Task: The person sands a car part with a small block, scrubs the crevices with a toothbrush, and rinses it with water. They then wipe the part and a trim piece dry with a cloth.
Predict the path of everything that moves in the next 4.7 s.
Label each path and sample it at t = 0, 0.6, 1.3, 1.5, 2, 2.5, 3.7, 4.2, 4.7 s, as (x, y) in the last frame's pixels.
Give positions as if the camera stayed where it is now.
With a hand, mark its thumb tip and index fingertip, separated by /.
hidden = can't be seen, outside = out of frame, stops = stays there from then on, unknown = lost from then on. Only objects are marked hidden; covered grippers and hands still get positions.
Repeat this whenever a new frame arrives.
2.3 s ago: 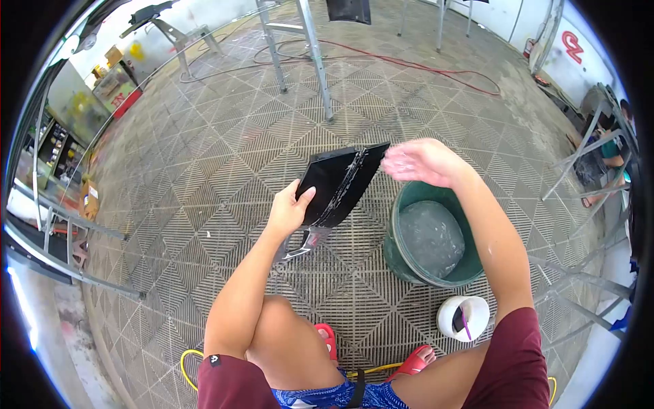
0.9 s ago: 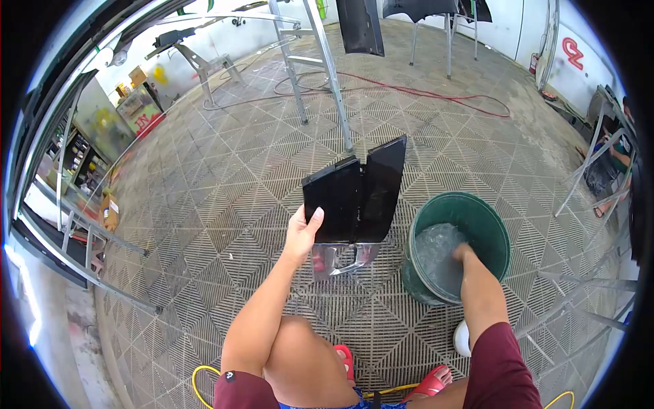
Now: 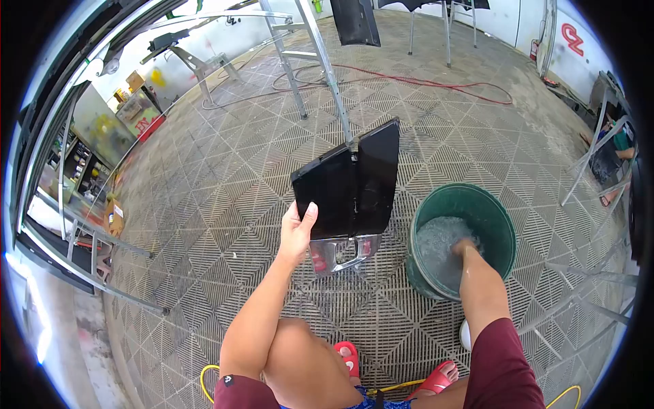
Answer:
black and chrome car trim panel: (347, 199) (347, 209) (354, 224) (349, 222) (334, 212) (334, 216) (337, 219) (315, 175) (351, 194)
left hand: (314, 202)/(318, 194) (312, 191)/(317, 186) (317, 193)/(322, 190) (311, 193)/(314, 191) (289, 190)/(293, 186) (299, 196)/(303, 190) (315, 193)/(318, 192) (281, 185)/(280, 174) (333, 191)/(333, 187)
right hand: (454, 241)/(459, 240) (433, 151)/(419, 155) (373, 165)/(365, 173) (423, 153)/(408, 160) (450, 196)/(447, 203) (321, 235)/(327, 199) (362, 188)/(355, 192) (454, 229)/(459, 227) (390, 124)/(375, 136)

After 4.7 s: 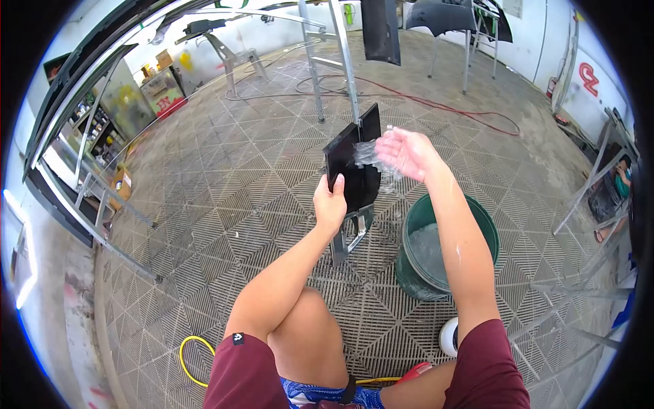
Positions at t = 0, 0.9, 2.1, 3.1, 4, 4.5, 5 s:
black and chrome car trim panel: (355, 179) (361, 183) (318, 155) (313, 172) (306, 175) (314, 64) hidden
left hand: (341, 173)/(341, 172) (363, 192)/(359, 189) (310, 150)/(313, 144) (270, 165)/(272, 154) (259, 171)/(266, 159) (306, 92)/(341, 103) (601, 226)/(612, 246)
right hand: (393, 126)/(381, 135) (380, 146)/(366, 151) (429, 204)/(432, 216) (309, 247)/(321, 212) (349, 184)/(352, 192) (306, 71)/(336, 84) unknown

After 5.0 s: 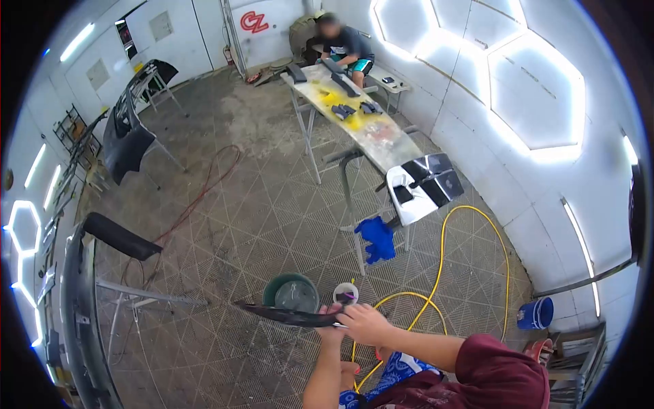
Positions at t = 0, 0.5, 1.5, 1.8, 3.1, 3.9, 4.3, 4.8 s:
black and chrome car trim panel: (301, 317) (448, 302) (429, 316) (379, 358) outside outside outside outside
blue microfiber cloth: (376, 238) (373, 240) (300, 408) outside outside outside outside outside
left hand: (317, 313)/(326, 309) (378, 222)/(364, 223) outside outside outside outside outside unknown
right hand: (340, 330)/(341, 318) (463, 321)/(468, 316) (438, 326)/(443, 315) (393, 351)/(393, 338) outside outside outside outside

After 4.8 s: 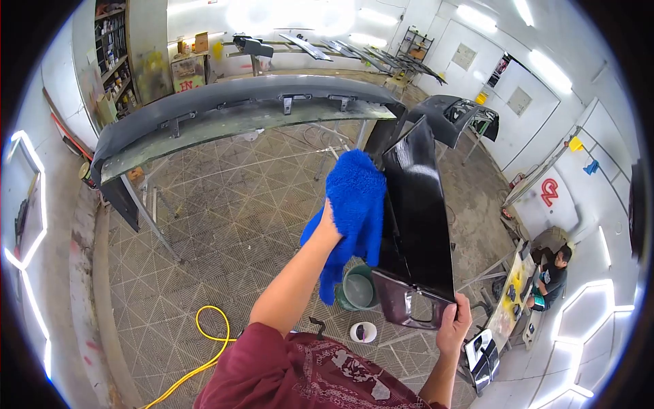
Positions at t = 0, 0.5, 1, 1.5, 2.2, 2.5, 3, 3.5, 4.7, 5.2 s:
black and chrome car trim panel: (414, 227) (412, 244) (394, 242) (446, 186) (475, 165) (530, 182) (518, 161) (482, 170) (412, 213) (375, 250)
blue microfiber cloth: (352, 210) (347, 220) (345, 225) (373, 240) (389, 236) (417, 230) (416, 217) (395, 183) (326, 206) (293, 229)
left hand: (377, 180)/(375, 161) (373, 204)/(379, 182) (354, 207)/(354, 195) (412, 237)/(406, 221) (419, 239)/(417, 219) (426, 222)/(435, 196) (456, 201)/(453, 175) (424, 132)/(412, 96) (352, 169)/(349, 154) (303, 200)/(304, 193)
right hand: (449, 300)/(449, 293) (463, 314)/(461, 310) (432, 314)/(429, 311) (468, 284)/(466, 271) (475, 299)/(461, 286) (511, 296)/(489, 298) (516, 284)/(495, 295) (504, 282)/(488, 267) (470, 316)/(479, 309) (432, 321)/(438, 315)

